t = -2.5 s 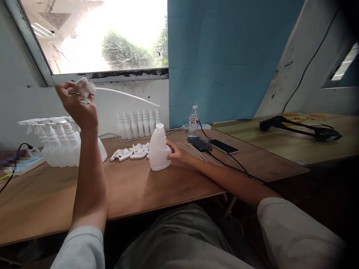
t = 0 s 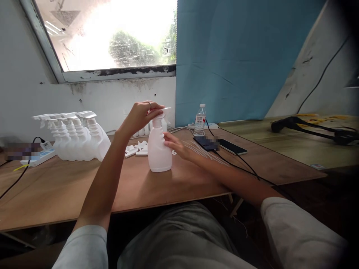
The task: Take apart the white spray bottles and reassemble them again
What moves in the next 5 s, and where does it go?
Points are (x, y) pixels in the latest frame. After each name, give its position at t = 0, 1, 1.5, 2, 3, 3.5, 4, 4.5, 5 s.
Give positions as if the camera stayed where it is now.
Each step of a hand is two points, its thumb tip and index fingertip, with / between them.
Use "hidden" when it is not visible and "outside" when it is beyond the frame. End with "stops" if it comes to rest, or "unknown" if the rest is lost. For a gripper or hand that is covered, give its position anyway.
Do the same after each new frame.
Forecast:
left hand: (162, 112)/(164, 110) (161, 112)/(164, 111) (162, 112)/(164, 112) (162, 113)/(164, 111) (163, 113)/(164, 114) (159, 113)/(161, 115) (160, 114)/(157, 116) (158, 115)/(156, 117) (160, 119)/(161, 115)
right hand: (164, 142)/(158, 136) (157, 124)/(151, 133) (156, 125)/(152, 132) (155, 125)/(153, 133) (167, 119)/(152, 131) (171, 119)/(153, 133) (155, 135)/(150, 132) (165, 127)/(148, 132) (170, 125)/(149, 132)

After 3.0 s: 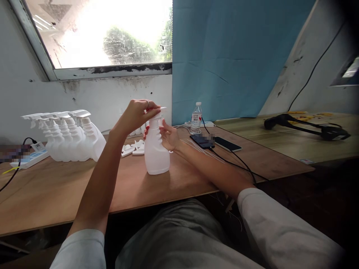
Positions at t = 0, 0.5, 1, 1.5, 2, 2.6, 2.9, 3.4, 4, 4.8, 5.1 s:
white plastic spray bottle body: (156, 153) (156, 154) (155, 154) (156, 156) (157, 155) (146, 159) (131, 159) (100, 137) (101, 142) stops
white trigger spray head: (156, 113) (157, 114) (156, 115) (156, 116) (157, 116) (140, 120) (120, 122) (80, 104) (81, 117) stops
left hand: (159, 111)/(161, 112) (156, 112)/(157, 114) (156, 113)/(154, 115) (154, 114)/(153, 115) (156, 118)/(158, 114) (148, 158)/(138, 142) (137, 169)/(127, 148) (105, 145)/(95, 134) (105, 149)/(97, 143) (103, 149)/(96, 144) (103, 148)/(92, 139)
right hand: (163, 118)/(148, 130) (168, 117)/(149, 132) (152, 133)/(147, 131) (161, 125)/(145, 131) (167, 123)/(146, 131) (142, 170)/(137, 148) (139, 192)/(133, 155) (139, 189)/(133, 159) (139, 189)/(133, 164) stops

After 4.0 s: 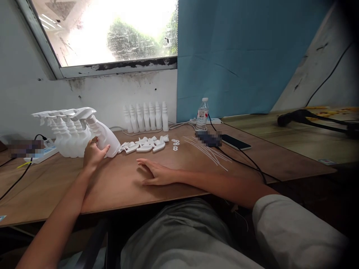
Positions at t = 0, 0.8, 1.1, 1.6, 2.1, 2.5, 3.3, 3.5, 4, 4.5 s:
white trigger spray head: (85, 114) (84, 114) (84, 113) (92, 112) stops
white trigger spray head: hidden hidden hidden (144, 149) (144, 149) (149, 148) (164, 152) stops
small white ring gasket: hidden hidden hidden hidden hidden (174, 146) (165, 146) (165, 146) (165, 148) hidden
left hand: (110, 146)/(102, 140) (108, 145)/(101, 141) (107, 145)/(97, 136) (109, 145)/(101, 138) (143, 152)/(143, 146) (157, 148)/(155, 144) (161, 155)/(161, 152) (161, 156)/(161, 150) (161, 156)/(163, 147) (162, 157)/(166, 151)
right hand: (143, 186)/(137, 161) (142, 186)/(136, 162) (143, 185)/(136, 162) (143, 186)/(136, 163) (170, 147)/(169, 148) (175, 147)/(173, 148) (168, 147)/(163, 141) (168, 149)/(162, 142) (168, 150)/(167, 151) (167, 152)/(166, 151)

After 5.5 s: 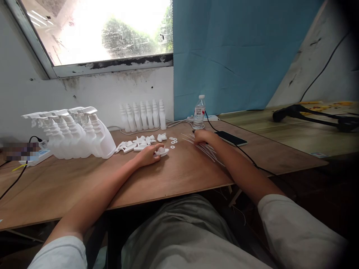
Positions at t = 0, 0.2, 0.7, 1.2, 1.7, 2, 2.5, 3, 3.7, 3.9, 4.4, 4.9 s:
white plastic spray bottle body: (163, 116) (163, 116) (163, 116) (163, 116) (163, 116) (163, 116) (163, 116) (163, 116) (162, 116) (164, 116) (196, 125) (204, 129)
white trigger spray head: (162, 152) (163, 152) (162, 151) (163, 152) (163, 152) (163, 152) (162, 151) (162, 151) (161, 151) (160, 147) (131, 132) (131, 133)
thin white dip tube: hidden hidden (183, 125) (179, 122) (178, 122) (168, 118) (163, 119) (161, 121) (162, 121) (165, 116) (146, 108) (155, 126)
left hand: (159, 156)/(164, 147) (159, 157)/(164, 148) (159, 158)/(162, 147) (159, 158)/(163, 147) (159, 159)/(163, 147) (159, 158)/(164, 147) (160, 157)/(163, 146) (160, 157)/(163, 147) (160, 157)/(164, 148) (158, 153)/(161, 145) (131, 135)/(132, 128) (126, 136)/(131, 129)
right hand: (196, 144)/(197, 143) (198, 146)/(198, 146) (182, 122)/(183, 122) (180, 118)/(182, 116) (174, 127)/(173, 122) (163, 143)/(164, 144) (162, 143)/(164, 145) (163, 134)/(163, 139) (160, 125)/(160, 121) (167, 121)/(166, 116) (204, 121)/(198, 116) (211, 123)/(204, 120)

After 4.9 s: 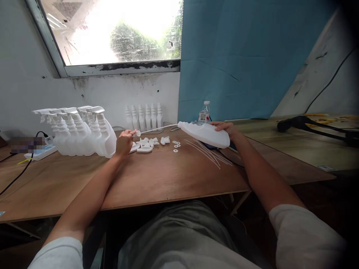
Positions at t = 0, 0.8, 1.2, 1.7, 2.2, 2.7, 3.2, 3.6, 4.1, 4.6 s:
white plastic spray bottle body: (208, 134) (172, 146) (158, 147) (161, 151) (165, 150) stops
white trigger spray head: (135, 134) (141, 126) (135, 115) (163, 109) (166, 110) (165, 110) stops
left hand: (131, 137)/(136, 130) (141, 135)/(144, 124) (134, 118)/(127, 110) (155, 109)/(151, 109) (157, 112)/(159, 102) (159, 111)/(160, 106) (158, 112)/(158, 108) stops
right hand: (215, 129)/(209, 125) (181, 147)/(173, 135) (166, 154)/(170, 141) (168, 146)/(170, 137) (158, 144)/(162, 132) (167, 116)/(160, 120) (161, 121)/(160, 117) (160, 119)/(159, 119) (163, 117)/(160, 116) (160, 121)/(162, 122)

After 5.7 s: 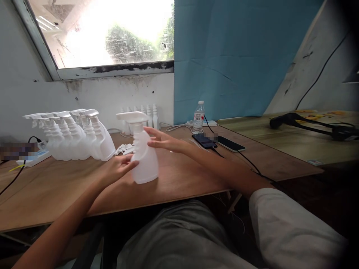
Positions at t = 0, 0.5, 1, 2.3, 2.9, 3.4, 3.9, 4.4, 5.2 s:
white plastic spray bottle body: (144, 158) (39, 159) (42, 157) stops
white trigger spray head: (133, 119) (6, 129) (12, 127) (17, 126) stops
white trigger spray head: hidden (120, 150) (120, 150) (129, 154) (148, 154) (162, 163) stops
small white ring gasket: hidden (172, 151) (172, 151) (173, 152) (169, 150) (159, 158) (159, 161) hidden hidden
left hand: (137, 163)/(140, 162) (43, 162)/(28, 175) (39, 148)/(23, 144) (133, 154)/(129, 155) (149, 151)/(146, 149) (162, 165)/(157, 155) (160, 167)/(160, 163) stops
right hand: (149, 144)/(141, 133) (173, 140)/(171, 131) (175, 144)/(172, 139) (173, 152)/(172, 151) (168, 150)/(166, 151) (164, 159)/(160, 160) (164, 164)/(161, 164) (168, 147)/(165, 148) (198, 148)/(197, 144)

